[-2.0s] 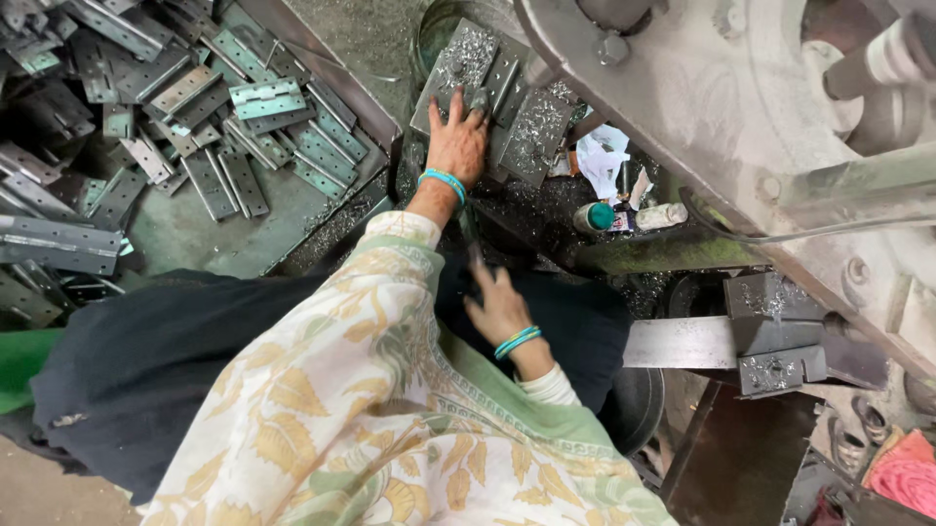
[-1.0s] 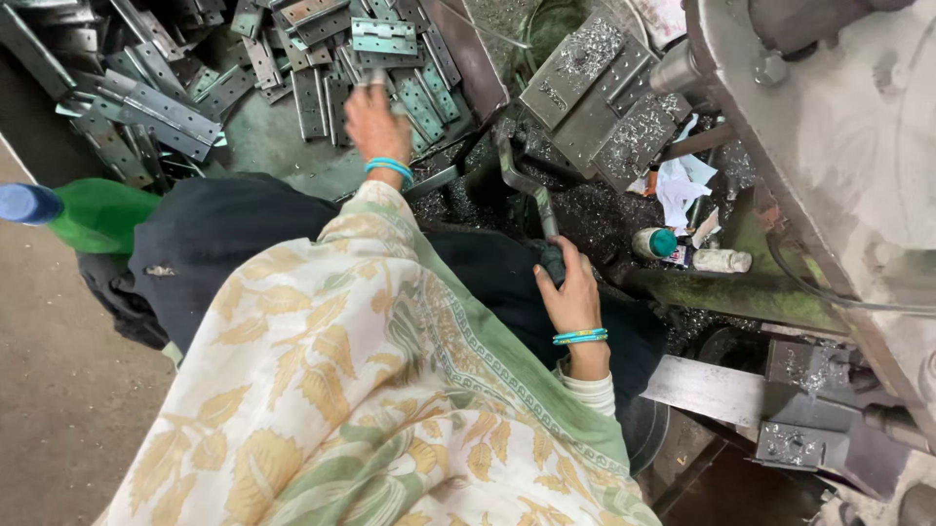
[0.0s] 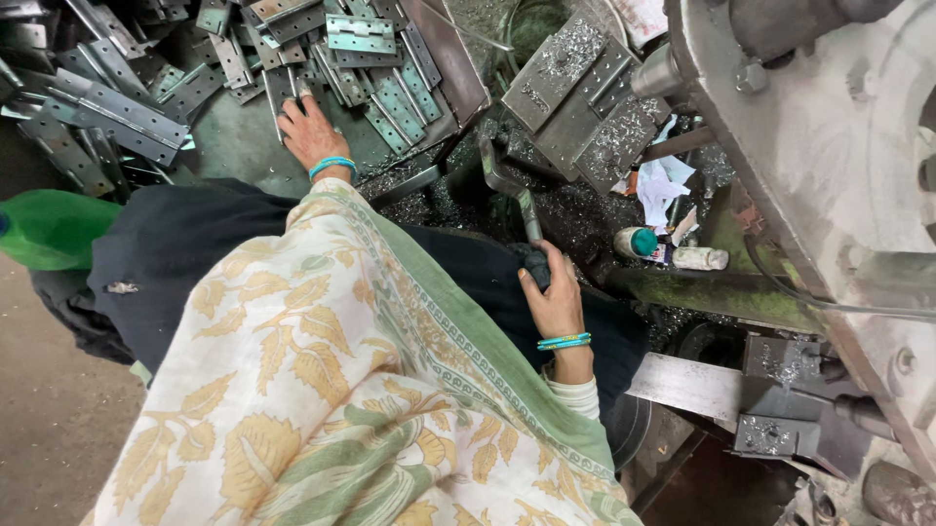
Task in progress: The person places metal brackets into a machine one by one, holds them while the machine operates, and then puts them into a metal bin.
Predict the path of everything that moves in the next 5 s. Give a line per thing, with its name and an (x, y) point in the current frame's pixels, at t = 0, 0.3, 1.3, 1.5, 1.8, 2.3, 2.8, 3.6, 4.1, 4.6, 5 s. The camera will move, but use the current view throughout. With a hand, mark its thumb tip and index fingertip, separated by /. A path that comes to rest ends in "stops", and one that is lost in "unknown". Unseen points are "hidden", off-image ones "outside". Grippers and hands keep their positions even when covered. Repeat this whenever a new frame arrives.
bent metal lever with dark grip: (528, 209) (528, 212) (531, 211) (538, 211) (546, 224) (549, 231) (543, 233) (532, 229) (531, 236) (530, 234) (505, 245)
perforated steel hinge: (339, 79) (339, 79) (329, 93) (379, 80) (547, 126) (572, 141) (573, 130) (586, 109) (599, 98) stops
left hand: (325, 131)/(303, 95) (321, 125)/(298, 93) (322, 113)/(284, 94) (373, 108)/(343, 69) (518, 130)/(520, 83) (558, 162)/(565, 133) (552, 161)/(560, 133) (559, 143)/(567, 125) (563, 134)/(573, 118) (570, 120)/(577, 106) (570, 121)/(577, 106)
right hand: (523, 273)/(539, 240) (523, 273)/(539, 240) (524, 272)/(539, 239) (526, 273)/(541, 239) (527, 275)/(544, 242) (529, 277)/(543, 244) (525, 278)/(542, 245) (514, 284)/(528, 255) (511, 290)/(528, 258) (512, 283)/(528, 253) (486, 304)/(497, 269)

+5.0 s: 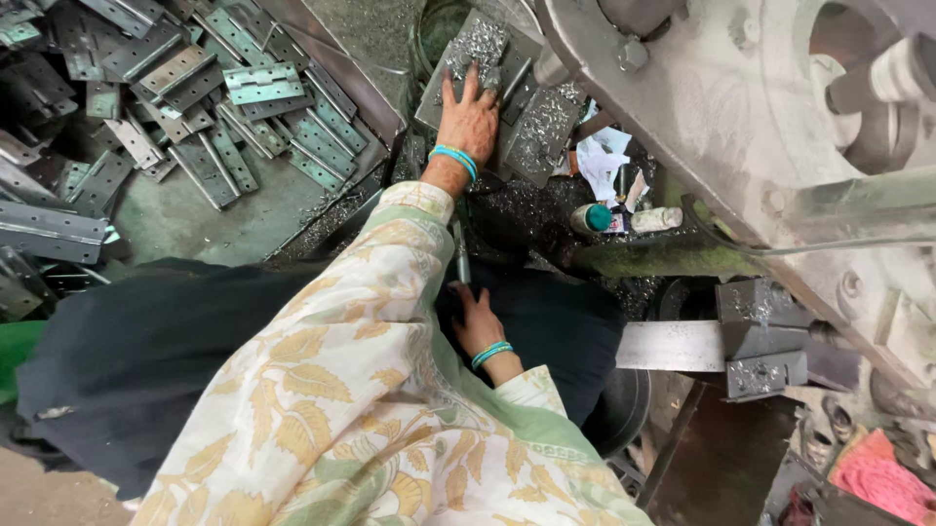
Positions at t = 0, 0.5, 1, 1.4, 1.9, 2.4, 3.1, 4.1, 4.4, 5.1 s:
bent metal lever with dark grip: (461, 256) (470, 251) (462, 256) (495, 220) (471, 249) (482, 229) (472, 235) (468, 238) (457, 264) (472, 244)
perforated steel hinge: (513, 83) (521, 77) (485, 120) (500, 123) (475, 164) (536, 136) (487, 132) (495, 112) (500, 109) (510, 94)
left hand: (490, 120)/(493, 102) (497, 119)/(502, 98) (463, 154)/(472, 130) (466, 170)/(477, 148) (457, 183)/(459, 163) (491, 136)/(496, 122) (469, 164)/(471, 143) (476, 149)/(479, 128) (476, 142)/(482, 119) (482, 139)/(490, 112)
right hand: (458, 318)/(460, 281) (464, 308)/(468, 271) (462, 317)/(468, 276) (483, 272)/(492, 240) (480, 270)/(496, 236) (561, 160)/(572, 152) (482, 254)/(489, 225) (468, 303)/(472, 269) (453, 325)/(454, 288) (468, 305)/(472, 274)

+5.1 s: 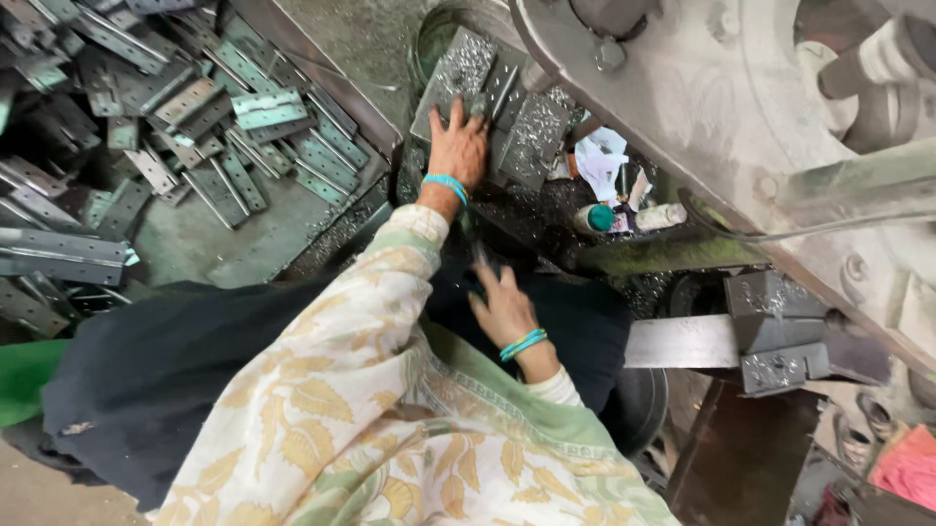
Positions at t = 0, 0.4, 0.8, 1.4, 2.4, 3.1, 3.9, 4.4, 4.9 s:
bent metal lever with dark grip: (474, 241) (463, 254) (452, 216) (445, 216) (468, 220) (469, 224) (464, 250) (467, 235) (472, 225)
perforated steel hinge: (502, 95) (503, 68) (494, 62) (494, 62) (494, 62) (494, 62) (494, 62) (494, 62) hidden
perforated steel hinge: (322, 175) (322, 175) (322, 175) (243, 182) (468, 152) (477, 124) (474, 100) (477, 85) (482, 68)
left hand: (477, 140)/(484, 114) (481, 122)/(486, 99) (338, 169)/(310, 135) (294, 194)/(262, 166) (443, 153)/(430, 119) (460, 158)/(461, 140) (468, 139)/(474, 118) (473, 120)/(479, 103) (478, 117)/(480, 101)
right hand: (471, 299)/(474, 269) (454, 312)/(454, 287) (459, 275)/(463, 246) (454, 273)/(458, 249) (465, 271)/(469, 247) (466, 261)/(471, 237) (458, 301)/(465, 272) (463, 286)/(470, 252) (467, 275)/(474, 241)

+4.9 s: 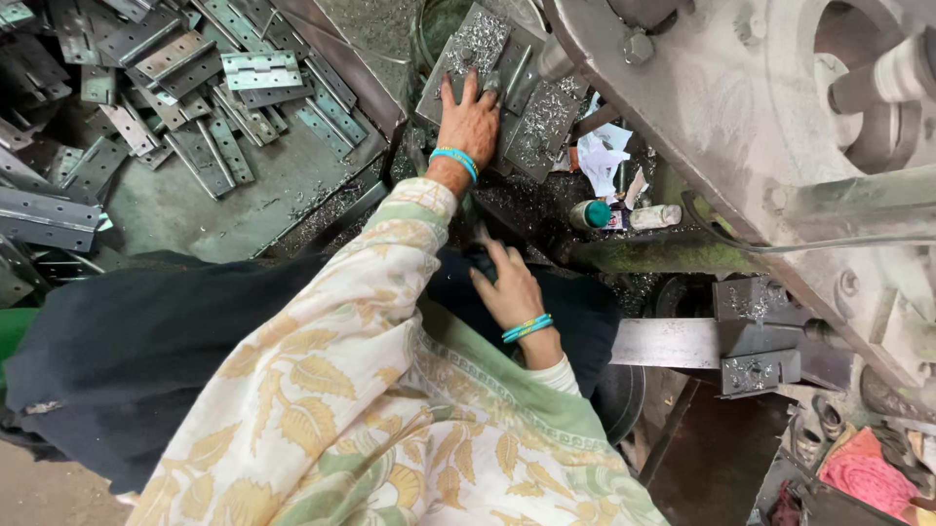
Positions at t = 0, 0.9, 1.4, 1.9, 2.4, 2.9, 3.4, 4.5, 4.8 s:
bent metal lever with dark grip: (478, 229) (471, 232) (470, 235) (472, 233) (482, 234) (459, 258) (460, 256) (463, 237) (472, 237)
perforated steel hinge: (515, 76) (489, 140) (482, 163) (509, 149) (493, 131) (499, 118) (506, 104) (509, 67) (511, 64)
left hand: (490, 118)/(493, 102) (458, 182)/(459, 167) (459, 182)/(466, 161) (460, 145)/(463, 119) (468, 163)/(469, 144) (470, 158)/(475, 136) (476, 135)/(482, 112) (488, 113)/(491, 93) (490, 111)/(490, 93)
right hand: (472, 281)/(481, 247) (467, 280)/(472, 251) (474, 270)/(490, 230) (525, 174)/(537, 156) (491, 229)/(495, 200) (451, 322)/(453, 284) (452, 317)/(458, 280) (459, 298)/(465, 265) (469, 292)/(473, 259)

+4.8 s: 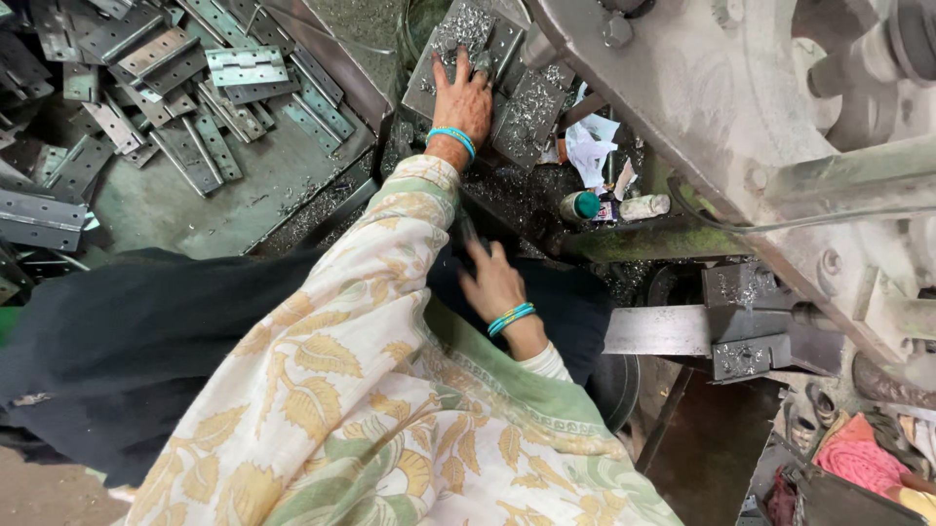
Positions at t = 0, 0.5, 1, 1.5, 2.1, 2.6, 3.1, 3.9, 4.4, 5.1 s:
bent metal lever with dark grip: (467, 226) (465, 222) (460, 198) (459, 200) (462, 202) (463, 214) (472, 224) (469, 230) (469, 224) (459, 238)
perforated steel hinge: (317, 118) (317, 118) (308, 110) (282, 153) (285, 132) (471, 133) (481, 121) (495, 87) (501, 76) (505, 54)
left hand: (485, 101)/(485, 84) (432, 140)/(438, 104) (339, 154)/(336, 135) (297, 179)/(262, 143) (289, 151)/(254, 111) (452, 127)/(442, 91) (463, 149)/(470, 126) (476, 123)/(481, 102) (479, 108)/(480, 93) (485, 97)/(492, 70)
right hand: (464, 280)/(467, 248) (461, 276)/(467, 242) (467, 256)/(470, 226) (464, 258)/(469, 228) (467, 262)/(470, 232) (464, 267)/(470, 236) (469, 262)/(475, 233) (462, 278)/(468, 251) (464, 271)/(469, 243) (447, 291)/(453, 257)

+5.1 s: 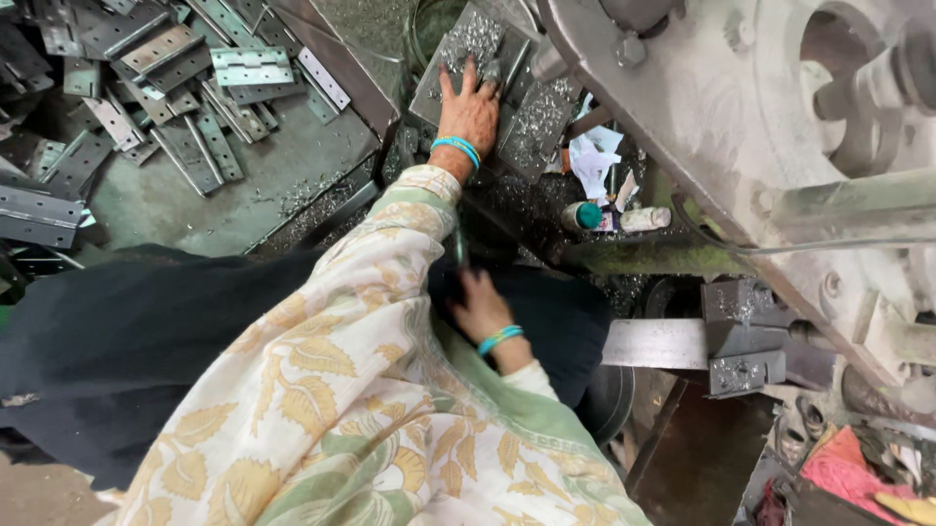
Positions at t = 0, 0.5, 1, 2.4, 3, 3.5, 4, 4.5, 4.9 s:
bent metal lever with dark grip: (461, 245) (467, 229) (467, 236) (462, 237) (454, 249) (451, 249) (458, 237) (462, 221) (443, 215)
perforated steel hinge: (512, 64) (505, 90) (483, 148) (495, 105) (508, 89) (506, 76) (510, 60) stops
left hand: (491, 106)/(499, 79) (478, 132)/(480, 115) (455, 177)/(460, 157) (475, 141)/(475, 124) (479, 121)/(487, 97) (480, 104)/(486, 86) (487, 105)/(492, 84) (399, 133)/(403, 101) (219, 148)/(172, 123)
right hand: (448, 298)/(455, 264) (461, 280)/(470, 247) (462, 281)/(475, 239) (454, 298)/(472, 254) (450, 308)/(460, 266) (445, 304)/(450, 267) (447, 297)/(455, 260) (460, 285)/(468, 248) (451, 283)/(458, 247)

